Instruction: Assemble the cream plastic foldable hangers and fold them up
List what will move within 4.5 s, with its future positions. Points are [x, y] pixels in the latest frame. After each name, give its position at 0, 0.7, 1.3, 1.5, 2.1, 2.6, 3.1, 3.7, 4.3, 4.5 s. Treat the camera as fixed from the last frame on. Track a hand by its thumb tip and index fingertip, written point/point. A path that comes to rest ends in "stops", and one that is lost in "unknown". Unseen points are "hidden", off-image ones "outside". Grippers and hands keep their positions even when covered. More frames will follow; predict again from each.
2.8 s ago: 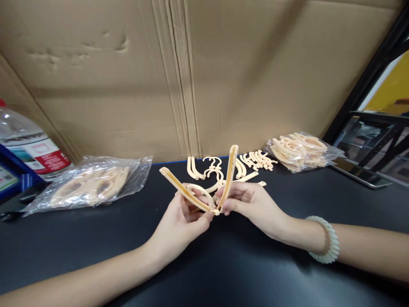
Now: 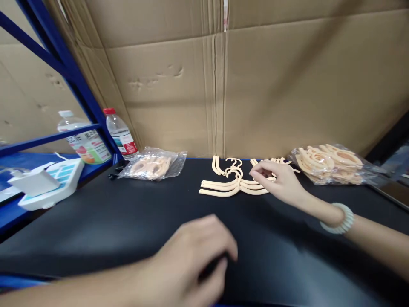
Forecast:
curved cream hanger arm: [214, 167] [213, 164] [212, 163] [223, 180] [216, 182] [216, 184] [216, 185] [219, 188] [213, 184] [213, 184]
cream plastic hanger hook: [238, 163] [239, 161] [251, 156] [254, 171] [253, 169] [248, 171] [244, 173] [245, 176] [236, 176] [231, 178]
left hand: [228, 233]/[234, 229] [215, 162]/[213, 157] [215, 163]/[216, 163] [224, 178]/[222, 176] [221, 183]/[213, 183] [223, 186]/[213, 185] [223, 187]/[214, 188] [226, 192]/[220, 191] [233, 200]/[224, 185] [233, 200]/[222, 187]
right hand: [254, 173]/[254, 178] [242, 164]/[238, 167] [258, 151]/[253, 150] [252, 172]/[244, 168] [245, 185]/[248, 179] [243, 184]/[242, 189] [241, 186]/[238, 190] [238, 187]/[243, 192] [233, 194]/[235, 195] [234, 192]/[233, 194]

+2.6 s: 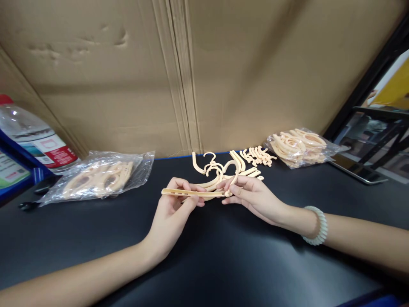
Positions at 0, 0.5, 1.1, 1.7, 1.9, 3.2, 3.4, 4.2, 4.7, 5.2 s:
curved cream hanger arm: [194, 194] [193, 196] [197, 200] [190, 196] [189, 195] [185, 192] [186, 192] [192, 194] [189, 193] [193, 188]
cream plastic hanger hook: [233, 170] [228, 173] [229, 177] [219, 178] [213, 182] [203, 188] [204, 189] [208, 191] [220, 183] [215, 162]
curved cream hanger arm: [238, 160] [238, 160] [238, 160] [238, 160] [238, 160] [236, 180] [230, 166] [233, 183] [234, 182] [242, 181]
left hand: [203, 194]/[190, 194] [203, 195]/[192, 199] [208, 201]/[201, 202] [218, 209]/[204, 191] [218, 210]/[202, 194] [216, 209]/[202, 200] [217, 210]/[204, 200] [219, 214]/[207, 203] [218, 210]/[202, 202] [177, 166]/[175, 173]
right hand: [228, 187]/[227, 192] [226, 189]/[223, 193] [222, 191]/[228, 195] [217, 202]/[220, 202] [219, 199]/[217, 200] [236, 182]/[233, 181] [230, 197]/[233, 181] [222, 212]/[221, 206] [220, 215]/[223, 204] [252, 179]/[250, 176]

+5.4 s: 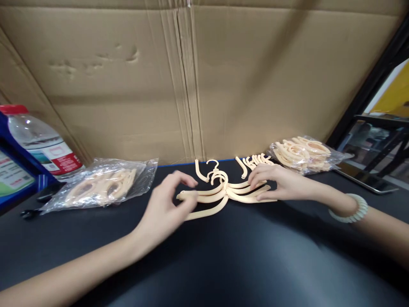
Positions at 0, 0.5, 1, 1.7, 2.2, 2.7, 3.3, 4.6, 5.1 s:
curved cream hanger arm: [247, 193] [244, 200] [243, 191] [242, 201] [247, 205] [245, 193] [258, 188] stops
curved cream hanger arm: [203, 199] [206, 211] [207, 206] [210, 223] [218, 225] [209, 206] [203, 206] stops
cream plastic hanger hook: [220, 177] [220, 180] [221, 166] [213, 190] [223, 188] [222, 181] stops
curved cream hanger arm: [250, 200] [248, 207] [244, 199] [246, 210] [250, 211] [245, 199] [267, 194] stops
curved cream hanger arm: [199, 172] [199, 172] [199, 172] [199, 172] [199, 172] [199, 172] [198, 172] [198, 199] [195, 203]
cream plastic hanger hook: [213, 164] [213, 164] [213, 164] [213, 164] [213, 164] [213, 164] [214, 163] [238, 183] [232, 182]
left hand: [196, 192]/[194, 188] [206, 215]/[208, 211] [203, 206]/[208, 200] [202, 229]/[204, 231] [207, 230]/[206, 236] [196, 206]/[199, 211] [199, 176]/[194, 179] [212, 201]/[203, 202] [215, 204]/[205, 208]
right hand: [256, 200]/[251, 193] [248, 211]/[247, 208] [248, 190]/[247, 191] [246, 218]/[238, 203] [252, 213]/[252, 207] [247, 200]/[243, 194] [215, 163]/[225, 165] [231, 192]/[233, 199] [230, 199]/[229, 202]

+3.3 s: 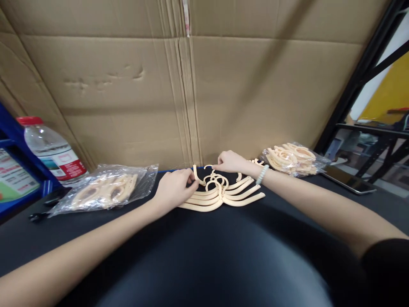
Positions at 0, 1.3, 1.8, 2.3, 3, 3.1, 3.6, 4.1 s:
curved cream hanger arm: [196, 177] [195, 199] [192, 202] [193, 206] [195, 206] [194, 205] [191, 201] [189, 199]
cream plastic hanger hook: [210, 168] [228, 184] [224, 183] [224, 186] [227, 189] [228, 191] [215, 189] [215, 187]
curved cream hanger arm: [240, 177] [240, 177] [240, 177] [240, 177] [240, 177] [240, 177] [237, 170] [236, 167]
left hand: [197, 181]/[192, 183] [207, 201]/[200, 203] [210, 204]/[202, 207] [211, 208]/[202, 211] [213, 206]/[204, 211] [215, 208]/[206, 207] [218, 210]/[204, 207] [216, 208]/[201, 199]
right hand: [212, 168]/[221, 170] [225, 193]/[227, 200] [224, 199]/[223, 202] [221, 201]/[219, 205] [220, 206]/[226, 207] [221, 206]/[229, 207] [236, 173]/[231, 173] [231, 168]/[229, 170]

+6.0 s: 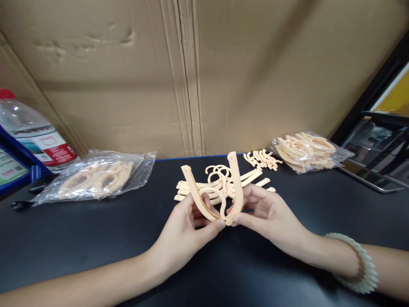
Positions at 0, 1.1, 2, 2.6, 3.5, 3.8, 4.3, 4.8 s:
cream plastic foldable hanger: [226, 181] [226, 181] [216, 164] stops
cream hanger with hook and arm: [226, 188] [226, 188] [217, 167] stops
curved cream hanger arm: [259, 184] hidden hidden [235, 170] stops
curved cream hanger arm: [181, 198] [209, 207] [200, 174] [201, 179] [205, 178] stops
cream plastic hanger hook: [217, 177] [217, 177] [212, 158] stops
curved cream hanger arm: [268, 190] [243, 198] [237, 183] [235, 175] [238, 173] stops
curved cream hanger arm: [198, 200] [202, 233] [201, 179] [200, 187] [201, 189] [200, 185] [196, 181] [194, 180]
cream plastic hanger hook: [218, 195] [219, 202] [213, 163] [212, 166] [213, 168] [215, 156] [209, 145] [203, 148]
curved cream hanger arm: [238, 189] [247, 218] [240, 194] [237, 185] [242, 185] [243, 186] [238, 179] [234, 175]
notched cream hanger extension: [249, 159] [249, 159] hidden hidden [260, 159] [263, 145] [257, 151] [261, 167]
left hand: [227, 222]/[212, 210] [212, 223]/[211, 212] [197, 193]/[204, 183] [196, 193]/[205, 185] [199, 190]/[203, 192] [197, 186]/[199, 189] [194, 185]/[195, 184] [193, 183]/[197, 181]
right hand: [232, 220]/[235, 206] [245, 225]/[233, 200] [224, 180]/[221, 163] [246, 172]/[241, 169] [256, 164]/[254, 166] [275, 141]/[272, 141] [258, 168]/[261, 167] [256, 170]/[255, 172]

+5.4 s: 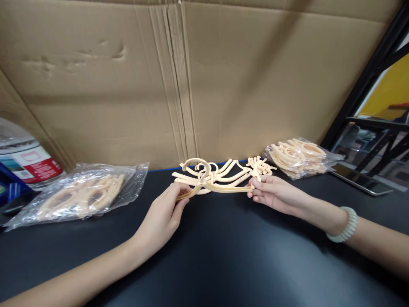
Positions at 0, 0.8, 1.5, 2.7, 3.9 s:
curved cream hanger arm: [190, 194] [188, 195] [192, 196] [194, 221] [192, 213]
cream plastic hanger hook: [199, 164] [199, 158] [202, 163] [217, 195] [215, 191]
curved cream hanger arm: [230, 189] [230, 193] [233, 195] [243, 237] [234, 210]
notched cream hanger extension: [256, 179] [260, 181] [260, 181] [303, 253] [269, 194]
left hand: [187, 197]/[191, 196] [185, 198]/[192, 196] [187, 200]/[193, 198] [193, 222]/[194, 224] [189, 200]/[190, 200]
right hand: [251, 183]/[252, 186] [250, 190]/[259, 193] [250, 193]/[263, 194] [265, 194]/[264, 193] [253, 200]/[253, 197]

